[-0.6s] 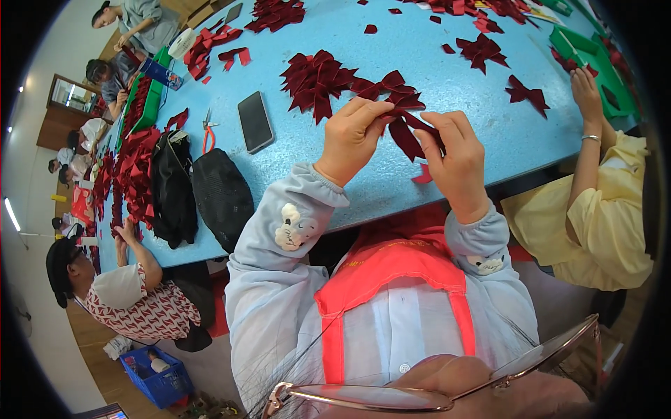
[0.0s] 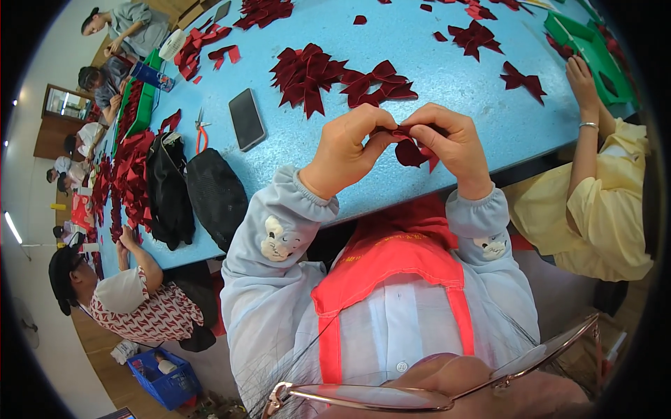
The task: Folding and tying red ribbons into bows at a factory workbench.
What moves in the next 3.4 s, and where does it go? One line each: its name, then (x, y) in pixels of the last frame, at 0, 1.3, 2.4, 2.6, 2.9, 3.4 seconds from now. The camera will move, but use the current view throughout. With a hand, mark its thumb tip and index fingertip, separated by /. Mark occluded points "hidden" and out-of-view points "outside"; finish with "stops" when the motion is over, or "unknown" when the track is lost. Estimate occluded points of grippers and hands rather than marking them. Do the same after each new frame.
dark red velvet ribbon: (414, 145) (427, 144) (406, 142) (403, 138) (419, 136) (395, 159)
left hand: (395, 135)/(393, 125) (406, 140)/(414, 137) (399, 150)/(401, 110) (396, 145)/(396, 108) (399, 140)/(403, 118) (367, 142)/(373, 131)
right hand: (417, 129)/(412, 124) (448, 121)/(441, 121) (423, 128)/(416, 124) (422, 124)/(411, 123) (435, 121)/(425, 116) (429, 151)/(422, 127)

